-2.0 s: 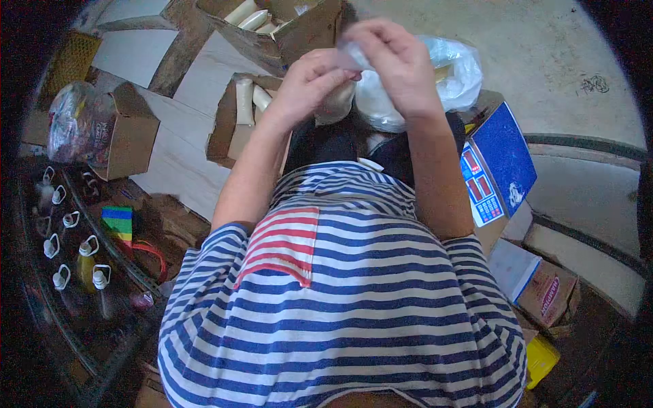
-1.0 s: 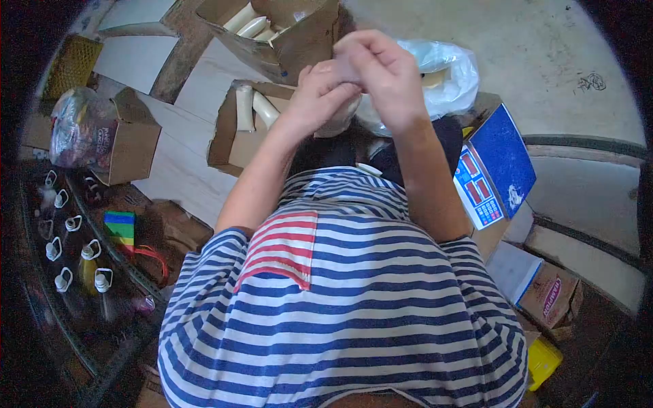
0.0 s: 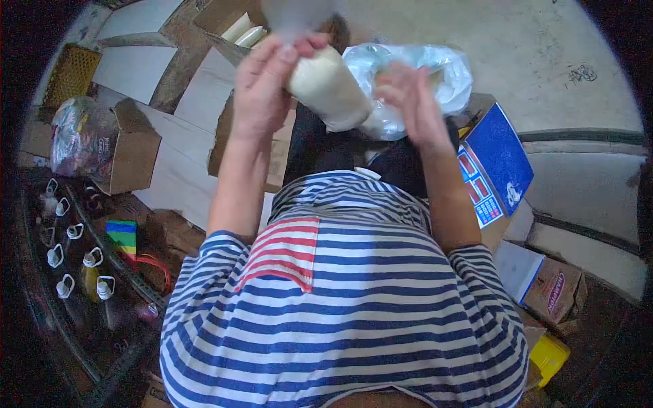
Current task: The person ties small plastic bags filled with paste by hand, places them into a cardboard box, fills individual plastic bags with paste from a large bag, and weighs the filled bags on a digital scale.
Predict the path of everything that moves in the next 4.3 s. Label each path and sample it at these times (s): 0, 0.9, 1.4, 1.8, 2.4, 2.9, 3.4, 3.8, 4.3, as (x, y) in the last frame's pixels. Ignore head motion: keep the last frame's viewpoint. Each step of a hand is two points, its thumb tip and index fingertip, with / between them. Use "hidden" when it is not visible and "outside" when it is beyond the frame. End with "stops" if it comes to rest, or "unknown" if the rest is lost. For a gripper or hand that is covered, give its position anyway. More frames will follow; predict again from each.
small plastic bag of cream paste: (329, 88) (349, 62) (331, 110) (316, 99) (332, 121) (332, 111) (350, 103) (339, 110) (328, 113)
left hand: (293, 50)/(310, 52) (271, 4)/(288, 9) (325, 83)/(329, 81) (297, 61)/(313, 62) (353, 90)/(357, 81) (347, 82)/(355, 74) (372, 91)/(368, 70) (358, 93)/(350, 74) (343, 83)/(346, 75)
right hand: (422, 71)/(388, 62) (372, 116)/(364, 99) (379, 115)/(381, 95) (385, 76)/(390, 49) (347, 63)/(341, 58) (370, 57)/(363, 55) (345, 49)/(342, 46) (316, 57)/(318, 58) (359, 47)/(352, 50)

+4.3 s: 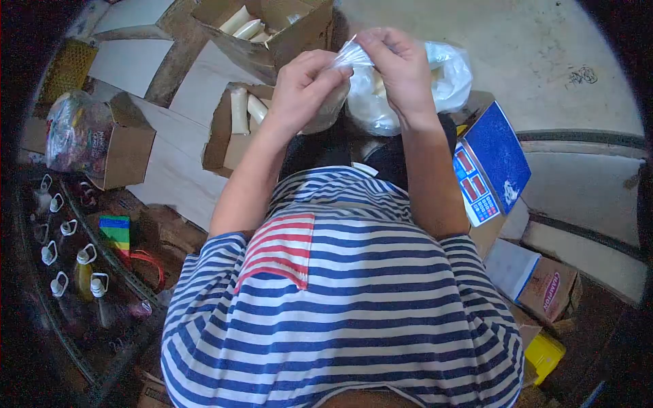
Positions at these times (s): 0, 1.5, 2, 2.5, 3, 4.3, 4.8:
small plastic bag of cream paste: (329, 105) (345, 75) (333, 127) (346, 136) (391, 81) (326, 86) (330, 87)
left hand: (344, 75)/(347, 67) (275, 24)/(291, 29) (323, 105)/(328, 102) (345, 136)/(349, 129) (415, 64)/(418, 48) (321, 78)/(324, 68) (325, 77)/(326, 68)
right hand: (363, 38)/(356, 41) (420, 109)/(403, 74) (364, 120)/(351, 134) (370, 148)/(368, 142) (497, 93)/(494, 80) (332, 92)/(334, 80) (334, 86)/(340, 80)

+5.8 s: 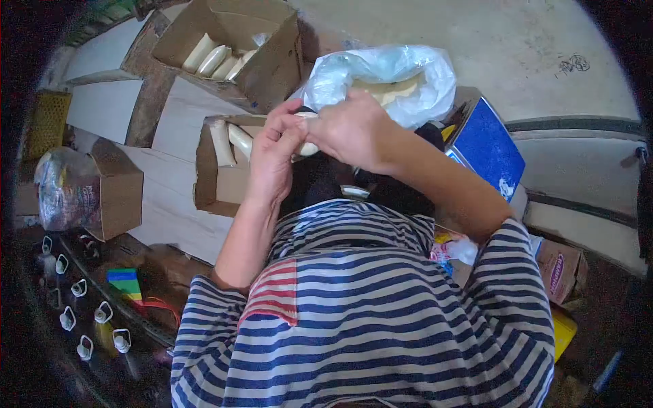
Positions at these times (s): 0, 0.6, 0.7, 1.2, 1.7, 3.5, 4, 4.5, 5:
small plastic bag of cream paste: (306, 138) (295, 136) (295, 136) (278, 110) (201, 14) hidden hidden (232, 44) (232, 44)
small plastic bag of cream paste: (221, 143) (221, 143) (221, 143) (221, 143) (221, 143) (221, 143) (221, 143) (221, 141) (209, 127)
left hand: (302, 126)/(305, 128) (285, 121)/(285, 112) (285, 124)/(284, 115) (293, 118)/(268, 85) (174, 17)/(183, 13) outside (214, 132)/(202, 132) (203, 131)/(203, 133) (190, 144)/(189, 143)
right hand: (315, 141)/(320, 130) (287, 107)/(294, 129) (286, 105)/(293, 126) (248, 71)/(263, 91) (358, 57)/(356, 64) (406, 127)/(407, 117) (409, 131)/(412, 124) (406, 129)/(408, 123) (408, 130)/(413, 118)

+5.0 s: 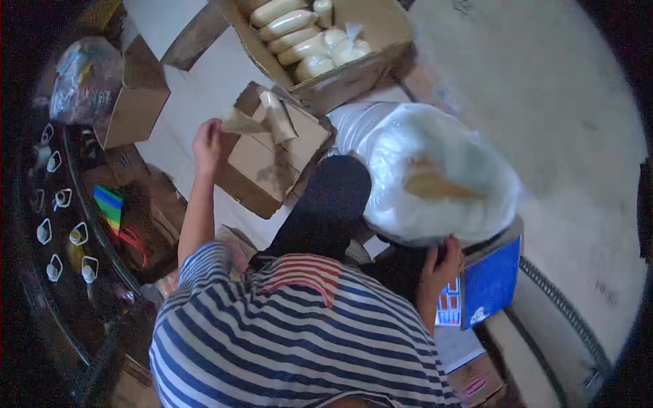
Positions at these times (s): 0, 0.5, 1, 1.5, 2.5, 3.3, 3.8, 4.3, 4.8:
small plastic bag of cream paste: (243, 123) outside (295, 384) (320, 309) (306, 357) (345, 344) (307, 380) (285, 378) (307, 341)
left hand: (216, 126)/(217, 122) (201, 260)/(200, 265) (297, 315)/(262, 254) (343, 290)/(345, 244) (360, 311)/(365, 291) (356, 336)/(369, 325) (337, 341)/(353, 328) (336, 328)/(350, 297) (338, 290)/(343, 275)
right hand: (435, 250)/(447, 240) (343, 305)/(367, 292) (318, 327)/(336, 307) outside (370, 328)/(373, 306) (317, 320)/(354, 265) (323, 366)/(328, 350) (278, 359)/(290, 347) (356, 303)/(385, 265)

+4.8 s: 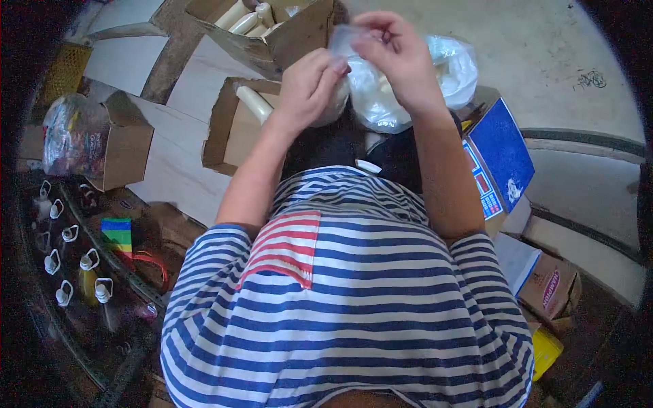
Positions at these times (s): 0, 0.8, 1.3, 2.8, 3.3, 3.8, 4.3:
small plastic bag of cream paste: (333, 102) (333, 100) (319, 111) (307, 53) (299, 109) (314, 116) (317, 113)
left hand: (341, 66)/(343, 67) (333, 82)/(335, 79) (323, 79)/(325, 80) (255, 75)/(304, 55) (261, 97)/(281, 85) (336, 91)/(339, 71) (337, 83)/(339, 80)
right hand: (355, 48)/(357, 20) (306, 122)/(330, 84) (333, 81)/(339, 49) outside (294, 74)/(291, 66) (286, 56)/(281, 49) (321, 46)/(312, 41)

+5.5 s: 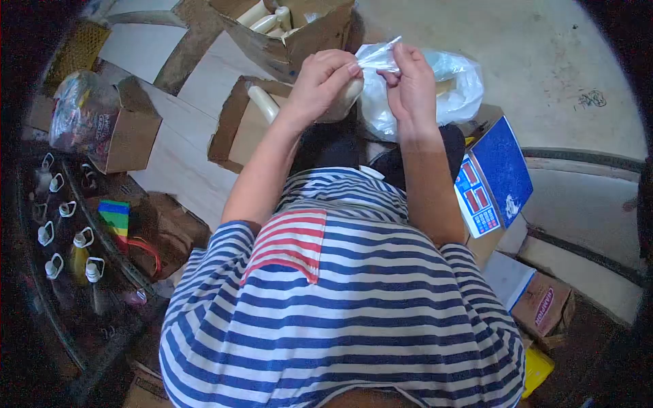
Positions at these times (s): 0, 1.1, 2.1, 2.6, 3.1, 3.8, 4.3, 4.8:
small plastic bag of cream paste: (342, 98) (355, 76) (349, 140) (346, 118) (411, 43) (340, 104) (335, 110) (341, 107)
left hand: (355, 69)/(358, 74) (276, 21)/(294, 20) (353, 127)/(362, 116) (352, 115)/(357, 102) (435, 16)/(434, 1) (342, 92)/(342, 85) (326, 78)/(334, 76) (338, 79)/(343, 78)
right hand: (397, 47)/(389, 47) (414, 94)/(356, 95) (370, 110)/(354, 158) (407, 96)/(397, 87) (403, 86)/(406, 72) (355, 93)/(351, 99) (335, 93)/(337, 86) (349, 88)/(354, 85)

